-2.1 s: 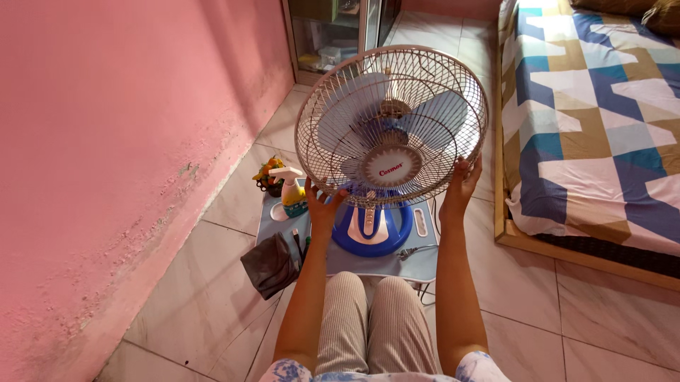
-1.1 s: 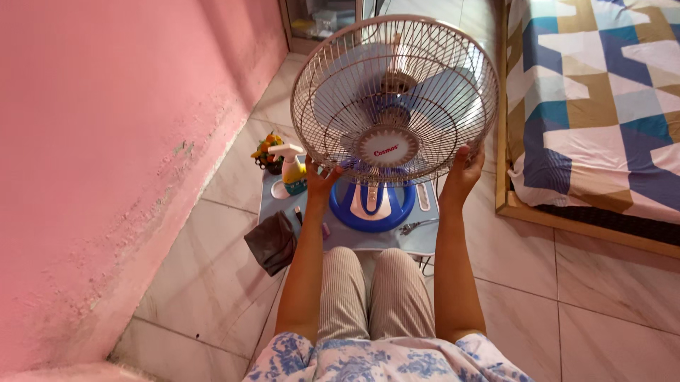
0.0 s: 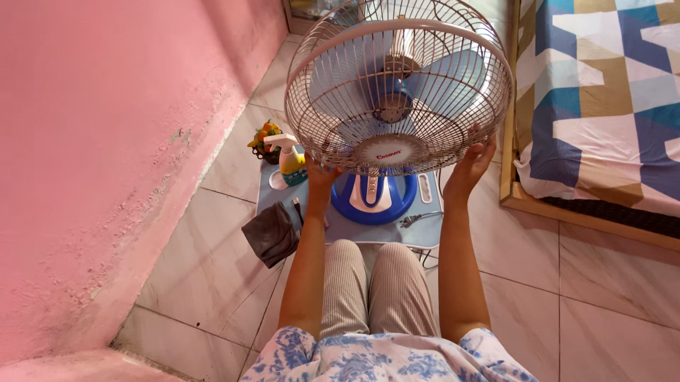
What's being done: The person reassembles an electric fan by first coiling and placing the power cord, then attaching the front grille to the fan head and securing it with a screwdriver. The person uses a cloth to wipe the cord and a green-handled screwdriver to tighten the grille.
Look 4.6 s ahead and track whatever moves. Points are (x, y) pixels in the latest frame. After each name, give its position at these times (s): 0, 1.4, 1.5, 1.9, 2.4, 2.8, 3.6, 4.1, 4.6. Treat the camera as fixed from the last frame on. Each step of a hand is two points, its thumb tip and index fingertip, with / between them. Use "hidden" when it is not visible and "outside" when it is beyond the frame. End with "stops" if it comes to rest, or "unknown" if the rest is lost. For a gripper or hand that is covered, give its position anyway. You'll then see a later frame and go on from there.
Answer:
round wire front fan grille: (395, 106) (398, 92) (398, 93) (402, 89) (401, 89) (401, 93) (400, 91) (400, 98) (403, 98)
left hand: (341, 166)/(311, 143) (340, 156)/(309, 135) (340, 158)/(309, 136) (342, 156)/(308, 133) (342, 150)/(306, 128) (345, 148)/(308, 129) (343, 143)/(308, 126) (343, 148)/(309, 131) (344, 151)/(310, 133)
right hand: (480, 147)/(489, 127) (491, 132)/(503, 118) (491, 133)/(504, 117) (499, 129)/(509, 113) (495, 123)/(505, 111) (495, 116)/(503, 106) (495, 113)/(503, 104) (493, 122)/(497, 112) (499, 127)/(507, 116)

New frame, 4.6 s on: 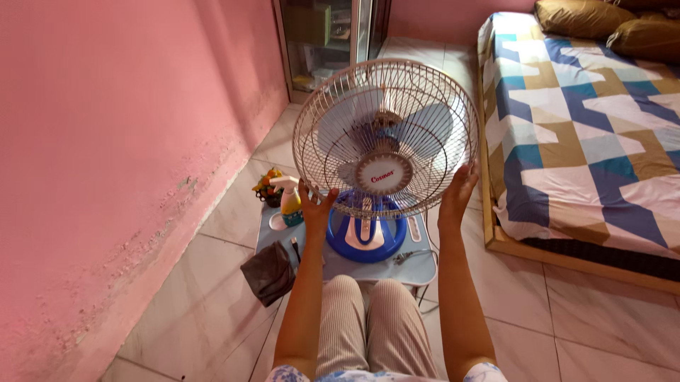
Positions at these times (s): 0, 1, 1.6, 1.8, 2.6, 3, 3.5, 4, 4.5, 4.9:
left hand: (334, 191)/(304, 177) (335, 189)/(302, 174) (335, 175)/(303, 163) (335, 175)/(304, 163) (333, 174)/(309, 161) (331, 179)/(307, 168) (348, 202)/(331, 182) (352, 202)/(333, 185) stops
right hand: (466, 169)/(473, 162) (452, 171)/(473, 162) (450, 154)/(465, 150) (448, 155)/(462, 151) (447, 159)/(459, 152) (442, 161)/(459, 152) (445, 164)/(459, 154) (425, 189)/(447, 175) (385, 199)/(385, 192) (385, 198)/(384, 195)

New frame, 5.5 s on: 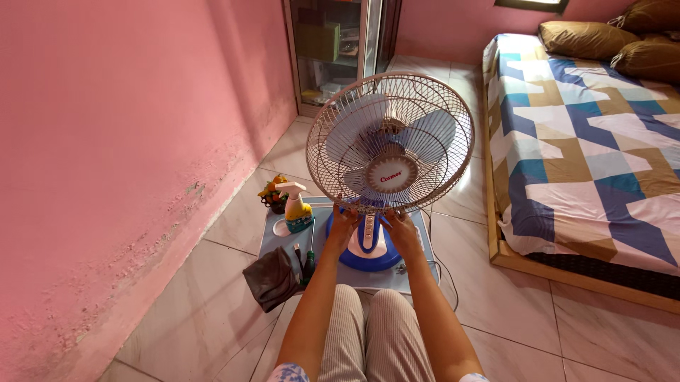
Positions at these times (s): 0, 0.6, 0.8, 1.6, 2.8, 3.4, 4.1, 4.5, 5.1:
green-handled screwdriver: (310, 255) (310, 255) (310, 255) hidden (314, 250) (320, 242) (351, 228) (399, 216) (471, 209)
left hand: (357, 214)/(339, 195) (350, 206)/(331, 195) (350, 206)/(329, 196) (322, 226)/(312, 218) (309, 259)/(310, 259) (317, 255)/(316, 249) (356, 248)/(352, 230) (370, 222)/(365, 207) (367, 205)/(345, 177)
right hand: (392, 210)/(386, 207) (402, 210)/(413, 200) (406, 209)/(418, 200) (370, 231)/(377, 224) (309, 264)/(321, 266) (329, 263)/(331, 259) (368, 259)/(372, 241) (420, 247)/(429, 233) (472, 250)/(501, 243)

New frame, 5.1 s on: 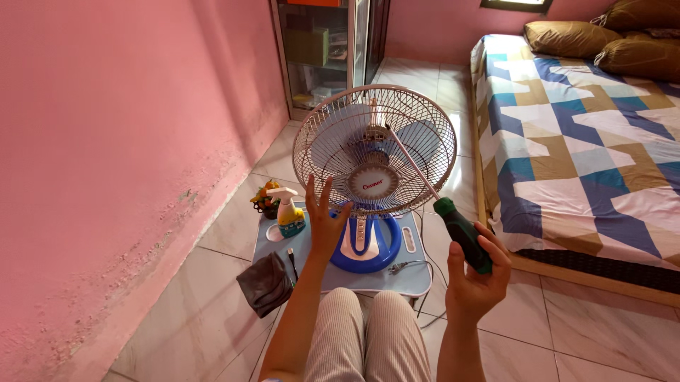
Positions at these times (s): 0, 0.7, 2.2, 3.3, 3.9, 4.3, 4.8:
green-handled screwdriver: (443, 206) (441, 206) (414, 137) (397, 140) stops
right hand: (452, 247)/(480, 239) (447, 242)/(482, 238) (417, 144)/(449, 116) (387, 145)/(405, 124) (391, 144)/(407, 122) (394, 147)/(399, 121) (389, 146)/(408, 127)

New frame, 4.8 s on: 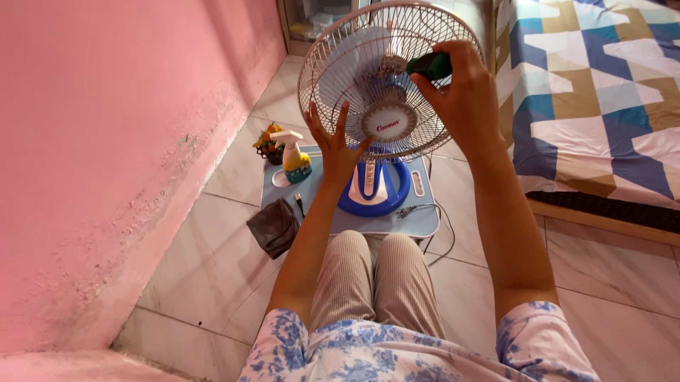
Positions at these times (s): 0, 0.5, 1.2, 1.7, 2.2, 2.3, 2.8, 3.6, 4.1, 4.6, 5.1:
right hand: (413, 75)/(438, 49) (419, 91)/(431, 49) (425, 85)/(437, 49) (415, 80)/(431, 49) (414, 91)/(429, 51) (418, 83)/(424, 54) (416, 84)/(427, 55) (413, 79)/(435, 50) (426, 80)/(437, 46) (416, 82)/(442, 47) (416, 87)/(441, 45)

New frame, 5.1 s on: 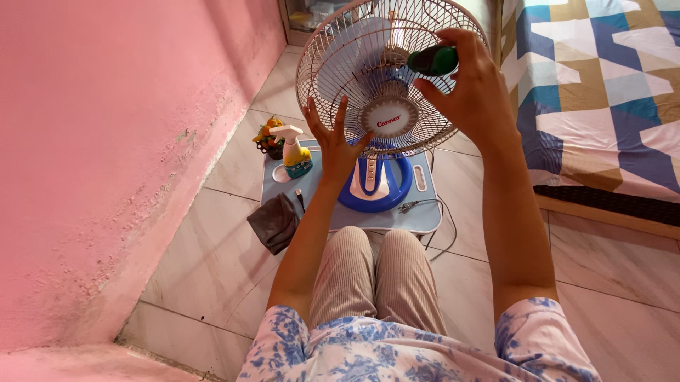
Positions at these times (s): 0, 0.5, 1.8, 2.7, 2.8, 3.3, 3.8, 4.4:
green-handled screwdriver: (419, 62) (418, 63) (416, 65) (439, 54) (445, 54) (457, 44) (493, 60) (543, 129)
right hand: (417, 83)/(444, 39) (422, 76)/(436, 46) (415, 82)/(432, 46) (438, 55)/(467, 29) (451, 58)/(479, 35) (459, 53)/(497, 28) (504, 80)/(564, 49) (557, 157)/(619, 147)

